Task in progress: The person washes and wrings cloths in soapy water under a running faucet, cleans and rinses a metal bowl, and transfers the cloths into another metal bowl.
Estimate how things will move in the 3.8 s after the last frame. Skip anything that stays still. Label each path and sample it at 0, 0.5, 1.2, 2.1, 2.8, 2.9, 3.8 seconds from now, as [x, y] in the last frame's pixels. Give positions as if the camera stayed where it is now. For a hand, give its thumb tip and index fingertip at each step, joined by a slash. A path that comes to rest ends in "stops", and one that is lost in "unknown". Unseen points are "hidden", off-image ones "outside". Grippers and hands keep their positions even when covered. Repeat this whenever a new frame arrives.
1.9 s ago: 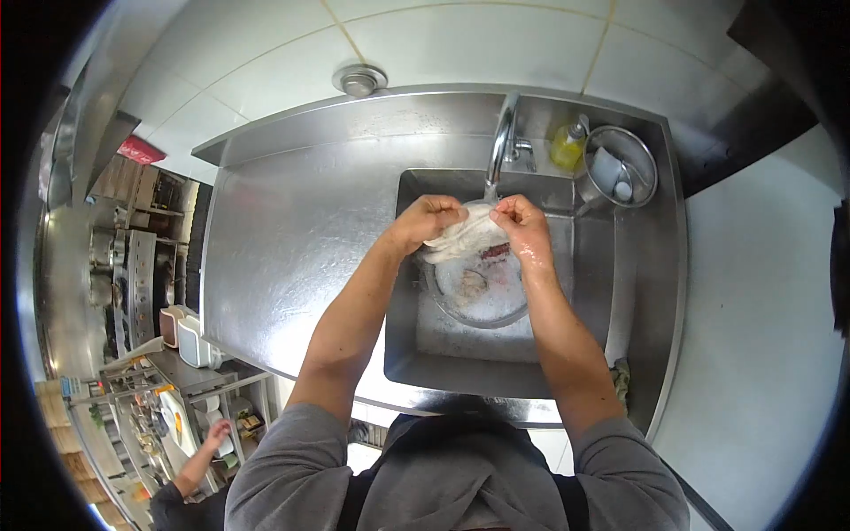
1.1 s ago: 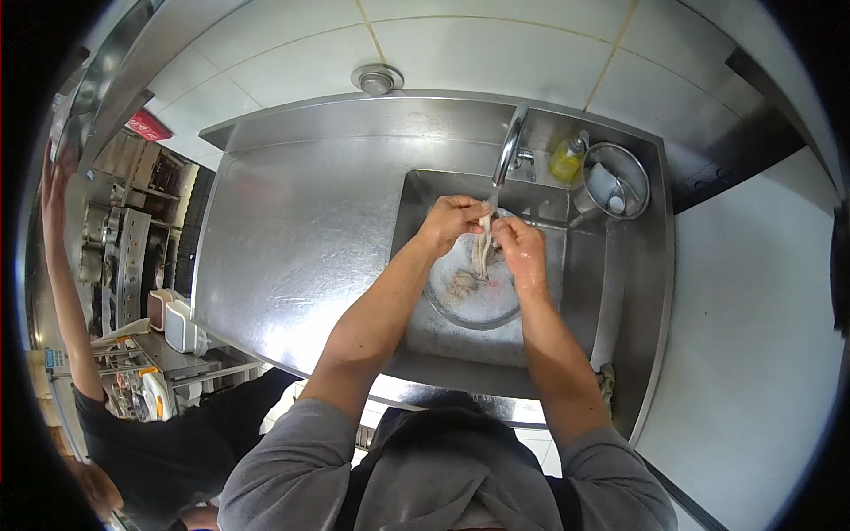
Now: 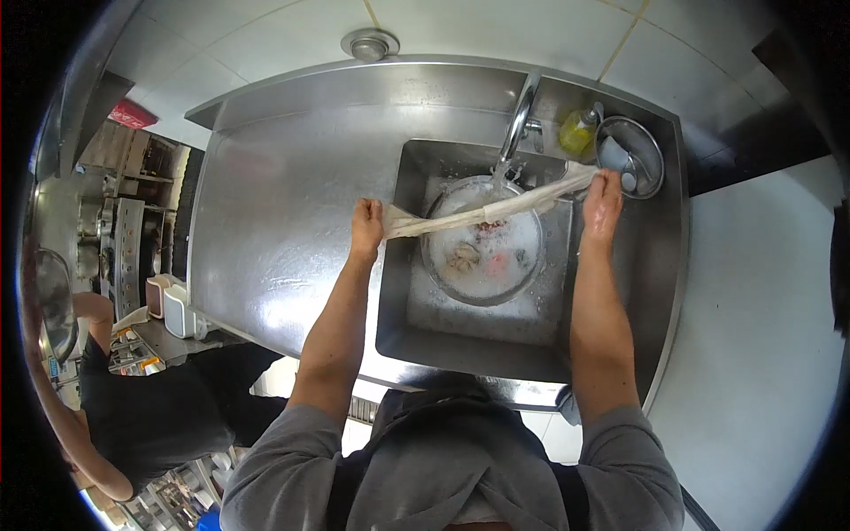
white cloth: [486, 212] [512, 219] [499, 232] [478, 218] [500, 214] [509, 213] [498, 193]
left hand: [380, 196]/[382, 203] [516, 213]/[525, 188] [500, 200]/[508, 209] [491, 211]/[486, 206] [494, 171]/[508, 172] [515, 172]/[524, 177] [490, 203]/[493, 176]
right hand: [601, 173]/[596, 169] [535, 163]/[535, 158] [509, 210]/[507, 217] [470, 218]/[480, 198] [491, 248]/[529, 219] [491, 234]/[535, 206] [499, 189]/[501, 177]

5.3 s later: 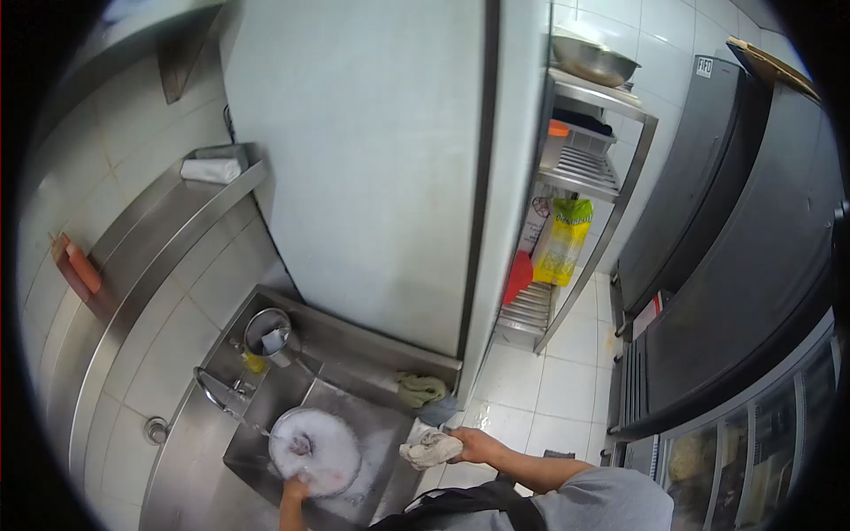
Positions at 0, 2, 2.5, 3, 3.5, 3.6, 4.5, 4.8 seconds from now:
white cloth: [430, 449] hidden hidden hidden [706, 351] [704, 368] [547, 507] [556, 523]
large steel mixing bowl: [594, 48] hidden hidden hidden [695, 344] [689, 357] [552, 493] [521, 487]

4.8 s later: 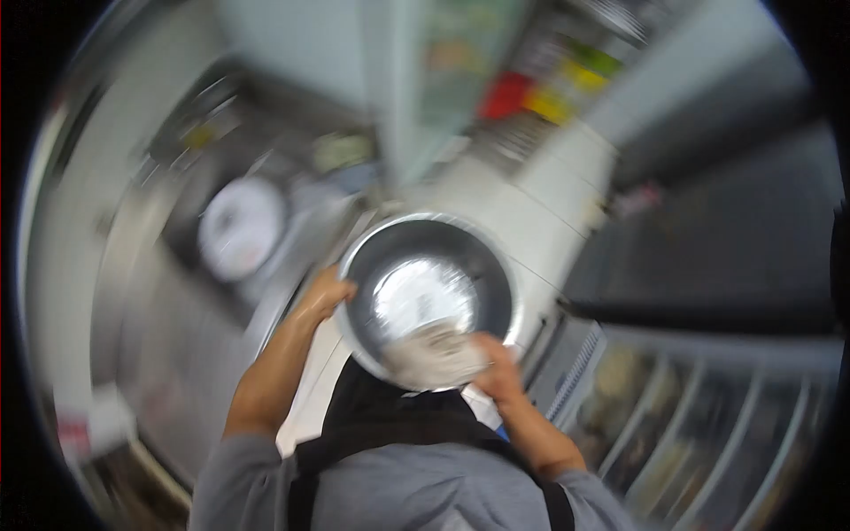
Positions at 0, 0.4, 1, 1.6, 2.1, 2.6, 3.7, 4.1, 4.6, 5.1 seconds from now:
white cloth: [433, 356] [477, 315] [412, 402] [386, 401] [362, 366] [190, 267] hidden hidden hidden hidden
large steel mixing bowl: [426, 300] [207, 271] [188, 201] [245, 241] [192, 246] [152, 310] hidden hidden hidden hidden
left hand: [349, 290]/[352, 282] [178, 324]/[178, 321] [170, 246]/[169, 242] [221, 276]/[221, 274] [233, 274]/[244, 271] [176, 347]/[171, 334] [383, 369]/[385, 354] [421, 448]/[425, 436] [504, 480]/[506, 472] [536, 517]/[539, 508]
right hand: [463, 360]/[467, 335] [487, 333]/[492, 317] [413, 413]/[427, 405] [389, 414]/[408, 407] [370, 382]/[383, 369] [199, 300]/[199, 260] [435, 504]/[448, 500] outside outside outside

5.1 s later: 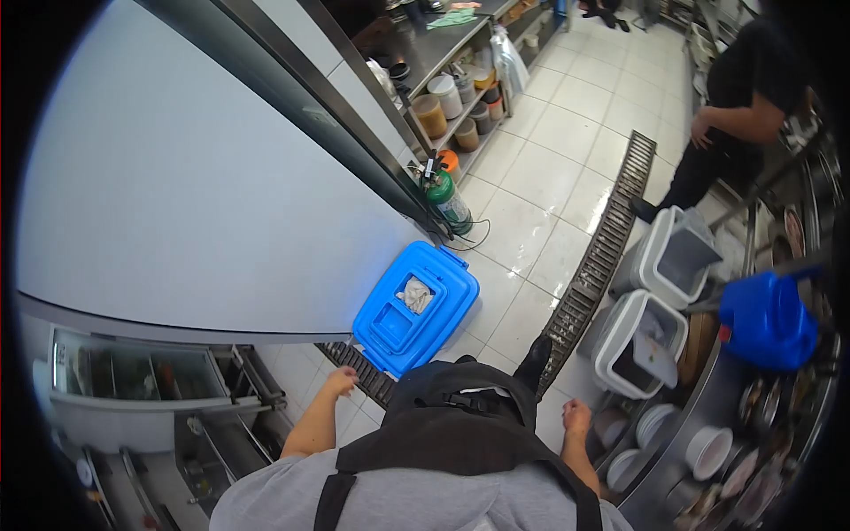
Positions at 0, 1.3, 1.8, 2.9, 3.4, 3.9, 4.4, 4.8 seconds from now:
left hand: [358, 378]/[356, 371] [413, 348]/[408, 341] [410, 384]/[404, 379] [437, 276]/[423, 263] [408, 174]/[368, 174] [356, 116]/[322, 120] [379, 127]/[343, 126] [378, 130]/[342, 133]
right hand: [570, 402]/[569, 404] [614, 345]/[614, 348] [608, 340]/[610, 344] [613, 342]/[614, 343] [614, 346]/[616, 349] [617, 339]/[617, 341] [638, 359]/[640, 358] [635, 366]/[637, 365]

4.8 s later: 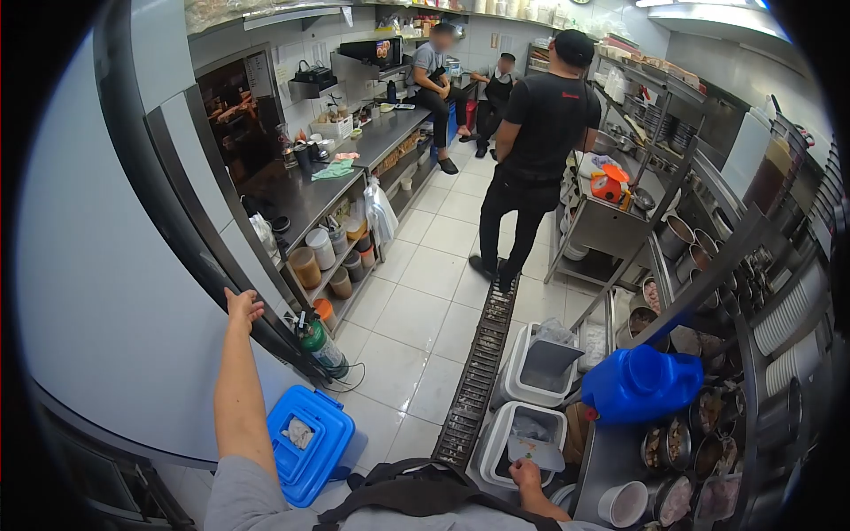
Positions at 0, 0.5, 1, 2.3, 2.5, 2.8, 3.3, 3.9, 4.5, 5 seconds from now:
left hand: [254, 290]/[228, 288] [277, 315]/[253, 315] [246, 282]/[223, 277] [360, 479]/[360, 473] [364, 500]/[359, 503] [358, 513]/[357, 515] outside outside outside outside
right hand: [512, 464]/[515, 463] [511, 468]/[513, 467] [515, 471]/[518, 473] [514, 473]/[516, 473] [513, 476]/[515, 475] [498, 462]/[501, 461] [451, 499]/[454, 495] outside/[302, 530] [147, 496]/[133, 468] unknown

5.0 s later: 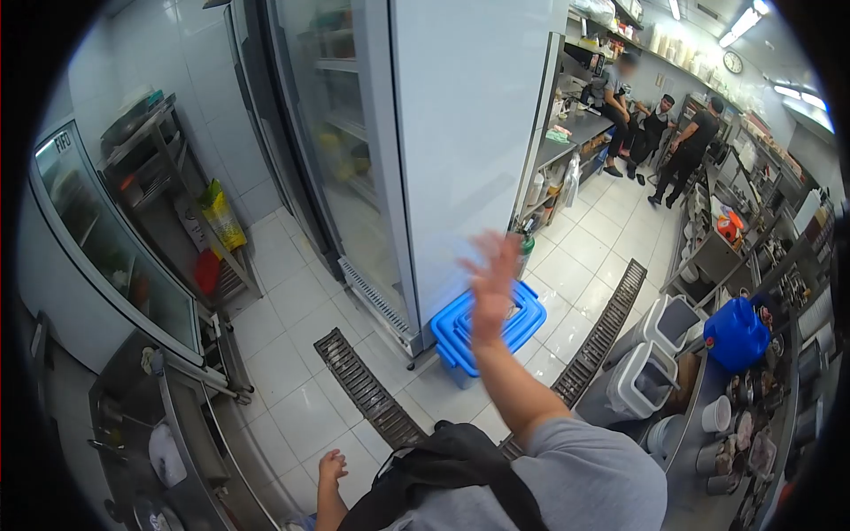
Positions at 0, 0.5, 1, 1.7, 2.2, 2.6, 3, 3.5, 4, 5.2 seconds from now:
pink cloth: hidden hidden hidden [147, 427] [147, 431] [146, 434] [146, 436] [144, 442] [173, 456] [137, 453]
left hand: [343, 458]/[340, 452] [317, 517]/[317, 516] [296, 485]/[296, 483] [163, 460]/[160, 464] [189, 448]/[184, 449] [173, 445]/[177, 447] [141, 437]/[143, 440] [139, 456]/[142, 454] [176, 465]/[173, 471] [137, 459]/[139, 460]
right hand: [467, 274]/[502, 235] [368, 378]/[374, 341] [443, 424]/[448, 419] [216, 372]/[215, 369] [230, 389]/[236, 385] [210, 399]/[216, 394] [147, 394]/[146, 392] [151, 457]/[154, 459] [170, 448]/[170, 443] [137, 457]/[131, 455]

